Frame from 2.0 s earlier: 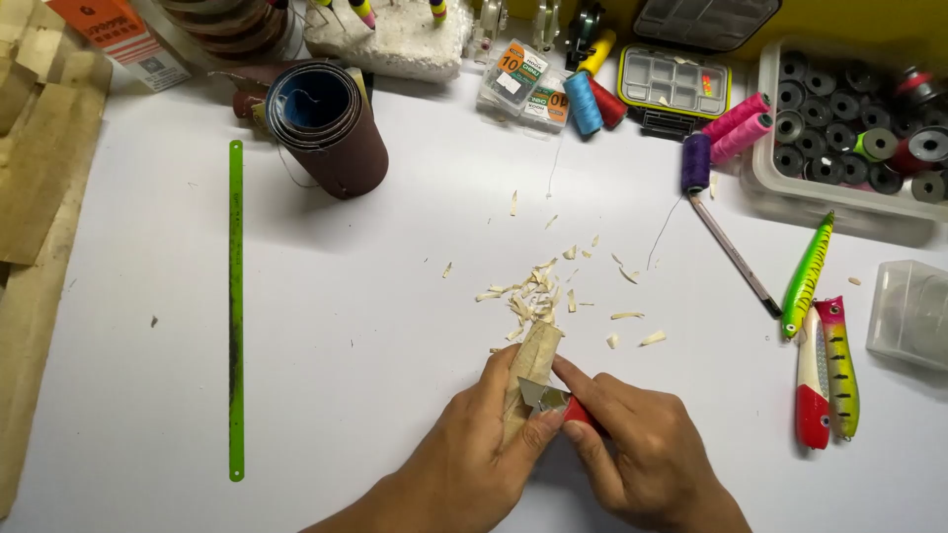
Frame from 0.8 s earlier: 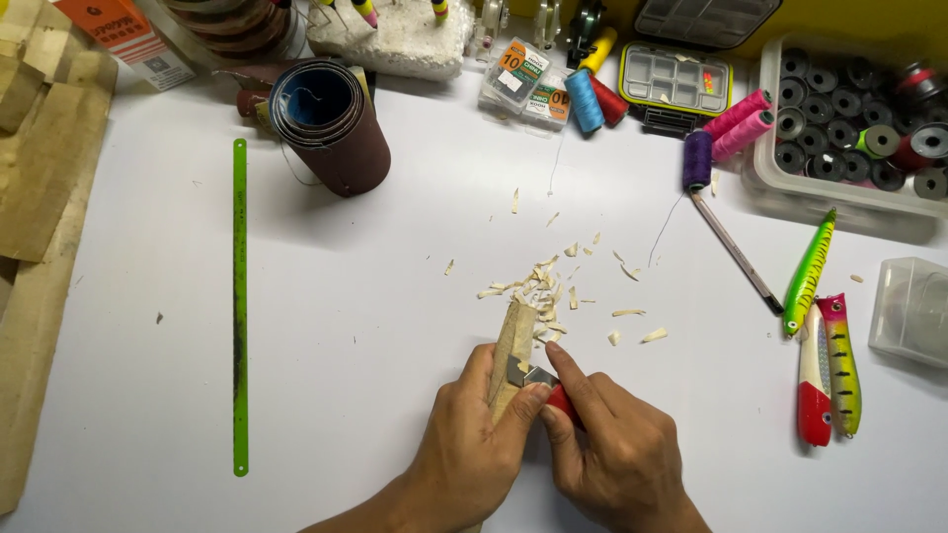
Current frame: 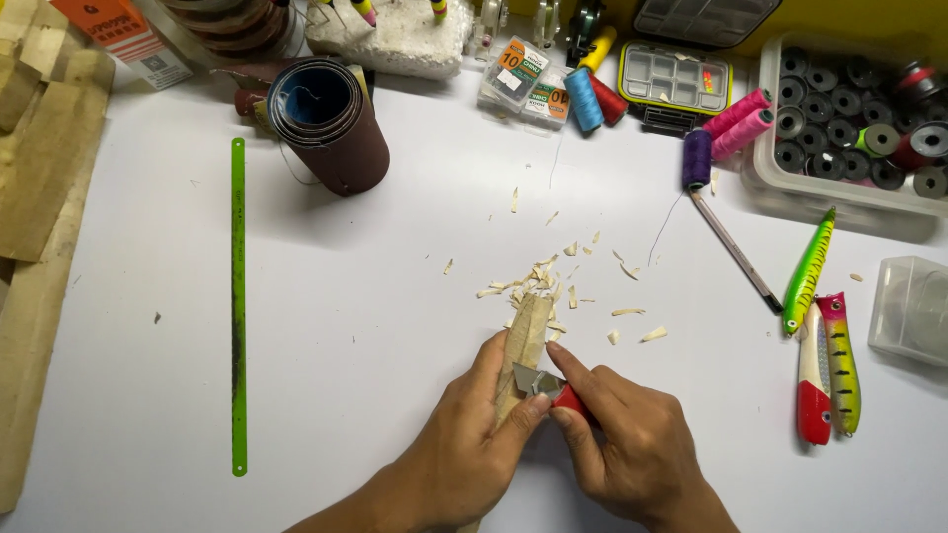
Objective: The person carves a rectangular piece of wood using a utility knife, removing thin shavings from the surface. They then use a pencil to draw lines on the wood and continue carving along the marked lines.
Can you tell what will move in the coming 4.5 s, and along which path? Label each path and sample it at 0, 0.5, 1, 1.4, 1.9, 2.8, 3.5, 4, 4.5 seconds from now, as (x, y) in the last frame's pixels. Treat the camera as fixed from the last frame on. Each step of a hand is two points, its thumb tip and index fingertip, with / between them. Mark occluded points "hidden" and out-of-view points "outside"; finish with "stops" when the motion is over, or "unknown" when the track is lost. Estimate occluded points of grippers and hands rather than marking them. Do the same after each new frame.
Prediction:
left hand: (544, 393)/(548, 351) (541, 392)/(535, 376) (536, 396)/(522, 336) (529, 385)/(521, 356) (525, 390)/(528, 319) (531, 378)/(522, 355) (524, 388)/(502, 315) (528, 383)/(502, 337) (527, 374)/(492, 387)
right hand: (563, 405)/(557, 349) (566, 401)/(562, 346) (558, 403)/(556, 349) (553, 395)/(555, 341) (556, 399)/(550, 347) (553, 389)/(557, 340) (556, 396)/(554, 344) (553, 392)/(558, 344) (550, 385)/(558, 338)

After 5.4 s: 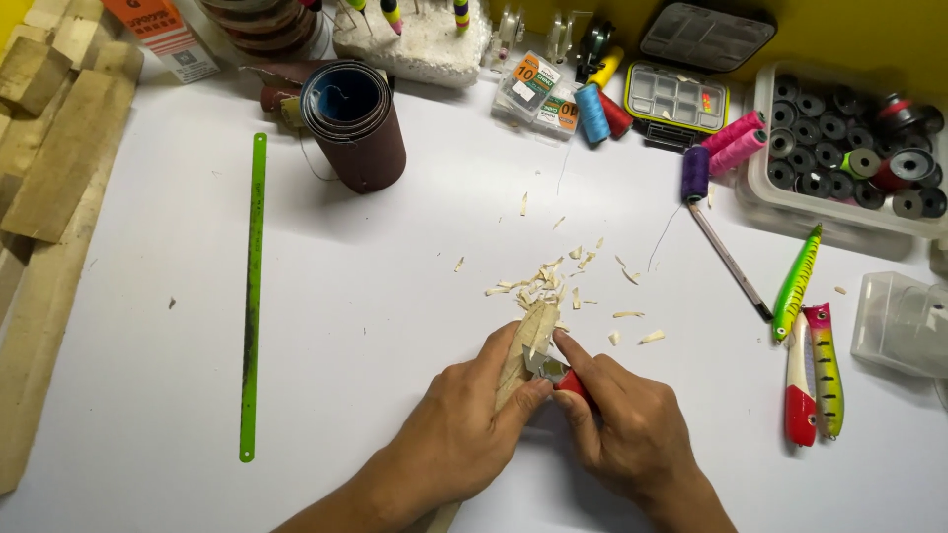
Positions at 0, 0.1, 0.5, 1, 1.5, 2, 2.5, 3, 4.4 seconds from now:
left hand: (541, 381)/(540, 332) (541, 377)/(530, 360) (531, 361)/(519, 343) (540, 379)/(531, 335) (534, 362)/(516, 367) (532, 382)/(518, 325) (530, 366)/(521, 336) (534, 360)/(508, 373) (528, 367)/(516, 349)
right hand: (565, 389)/(563, 336) (566, 389)/(564, 335) (552, 373)/(561, 328) (563, 388)/(561, 340) (558, 375)/(560, 331) (559, 388)/(553, 342) (556, 378)/(557, 334) (556, 374)/(559, 329) (560, 386)/(557, 337)

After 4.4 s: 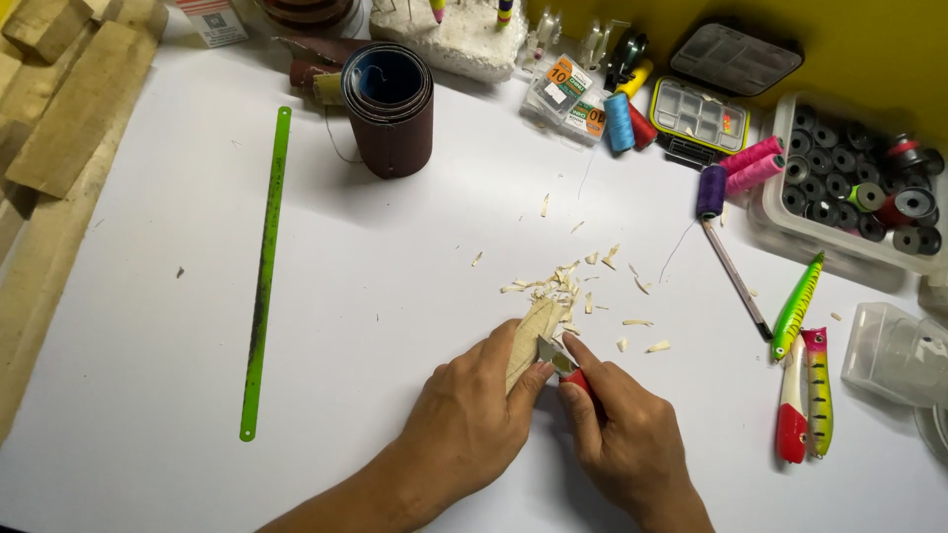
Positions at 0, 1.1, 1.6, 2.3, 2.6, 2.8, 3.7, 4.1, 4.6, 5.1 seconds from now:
left hand: (543, 365)/(529, 346) (543, 362)/(505, 366) (537, 364)/(517, 347) (538, 362)/(517, 345) (554, 369)/(517, 361) (553, 369)/(520, 354) (548, 367)/(505, 373) stops

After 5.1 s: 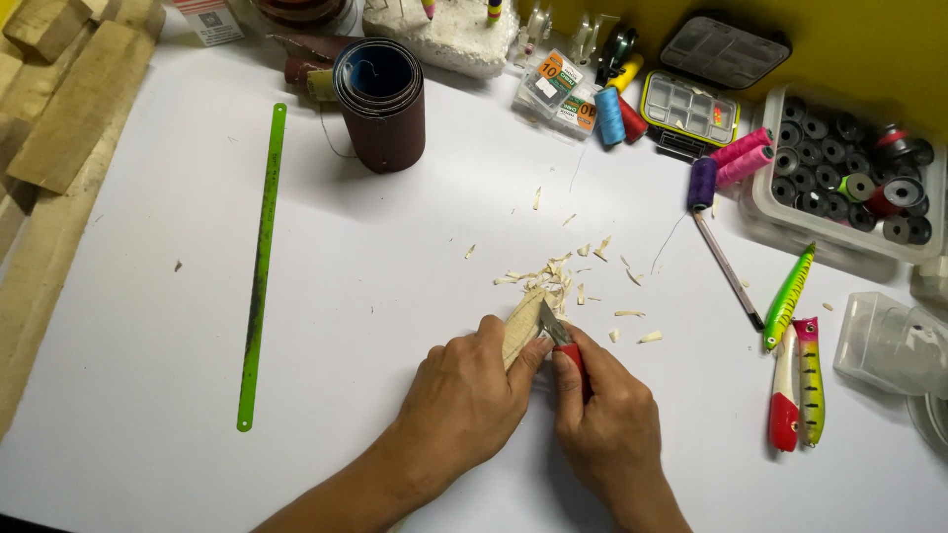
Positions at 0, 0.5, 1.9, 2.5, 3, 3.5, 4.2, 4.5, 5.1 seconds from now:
long wooden stick: (518, 332) (507, 339) (513, 344) (515, 335) (515, 339) (512, 334) (510, 330) (510, 332) (499, 364)
red utility knife: (569, 352) (561, 364) (556, 373) (565, 366) (560, 372) (559, 366) (559, 364) stops
left hand: (541, 342)/(500, 368) (536, 362)/(510, 356) (534, 355)/(516, 367) (545, 352)/(509, 369) (537, 356)/(515, 362) (542, 347)/(507, 360) (542, 341)/(494, 368) (544, 342)/(496, 374) (546, 351)/(491, 405)
right hand: (563, 357)/(560, 326) (557, 373)/(548, 333) (552, 376)/(554, 332) (560, 373)/(557, 331) (555, 376)/(556, 332) (554, 370)/(561, 327) (552, 366)/(562, 325) stops

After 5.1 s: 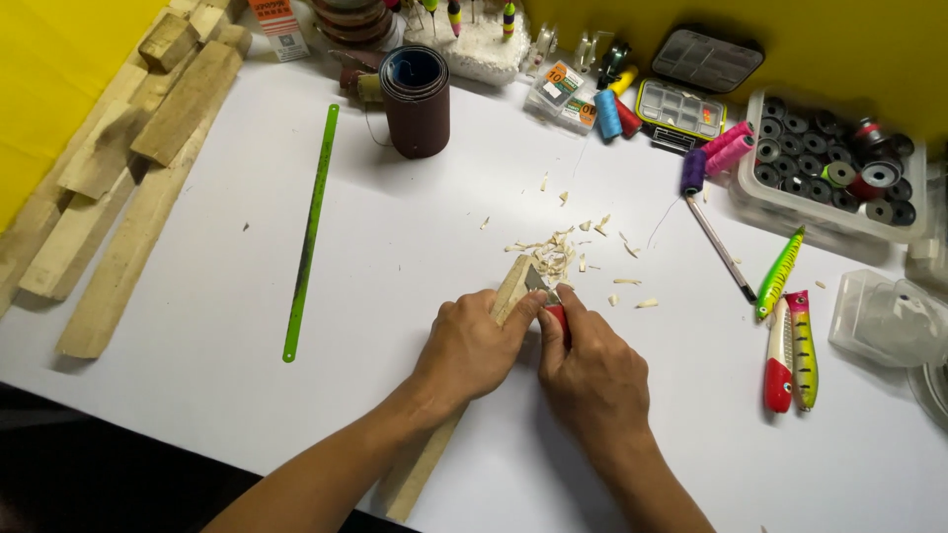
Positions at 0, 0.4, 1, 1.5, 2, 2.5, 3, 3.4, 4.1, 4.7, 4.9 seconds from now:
long wooden stick: (502, 303) (453, 380) (432, 337) (527, 319) (517, 311) (513, 301) stops
red utility knife: (557, 314) (572, 302) (628, 285) (597, 287) (580, 317) (564, 333) (566, 319) (576, 312) (586, 306) stops
left hand: (542, 293)/(494, 339) (520, 288)/(503, 330) (508, 262)/(522, 291) (552, 308)/(553, 323) (543, 335)/(549, 312) (514, 330)/(522, 314) (517, 325)/(543, 302) (513, 325)/(539, 312) (517, 327)/(546, 312) stops
right hand: (547, 317)/(560, 289) (573, 308)/(570, 288) (616, 282)/(602, 257) (571, 291)/(559, 287) (576, 320)/(564, 309) (540, 335)/(574, 344) (543, 319)/(581, 328) (555, 312)/(590, 323) (562, 305)/(606, 315) stops

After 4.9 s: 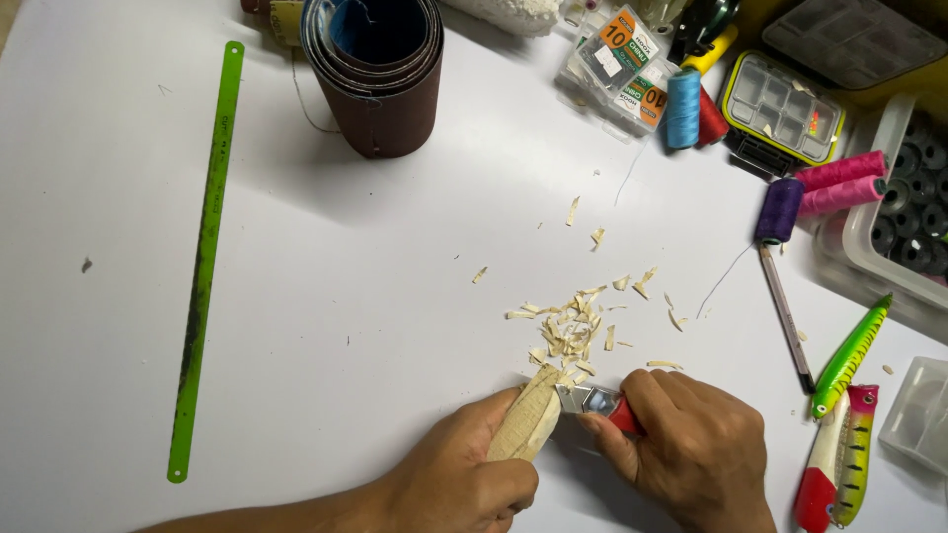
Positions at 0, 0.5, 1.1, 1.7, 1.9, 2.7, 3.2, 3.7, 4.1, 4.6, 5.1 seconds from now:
long wooden stick: (523, 426) (523, 430) (547, 431) (509, 447) (508, 451) (516, 458) (508, 457) (511, 459) (506, 461) (501, 452) (502, 452)
red utility knife: (624, 412) (625, 416) (636, 453) (588, 465) (592, 464) (591, 486) (595, 456) (602, 487) (583, 469) (589, 446) (596, 447)
left hand: (522, 491)/(557, 441) (522, 487)/(557, 445) (544, 495)/(552, 463) (514, 522)/(537, 475) (516, 524)/(542, 478) (513, 530)/(524, 493) (507, 529)/(515, 494) outside/(518, 503) outside/(532, 495) (514, 509)/(510, 476) (506, 517)/(523, 484)
right hand: (585, 413)/(646, 423) (588, 414)/(653, 428) (608, 454)/(654, 481) (551, 466)/(609, 477) (553, 469)/(614, 471) (606, 474)/(600, 482) (612, 440)/(615, 457) (605, 479)/(606, 483) (587, 451)/(598, 465) (595, 419)/(604, 446) (610, 427)/(611, 447)

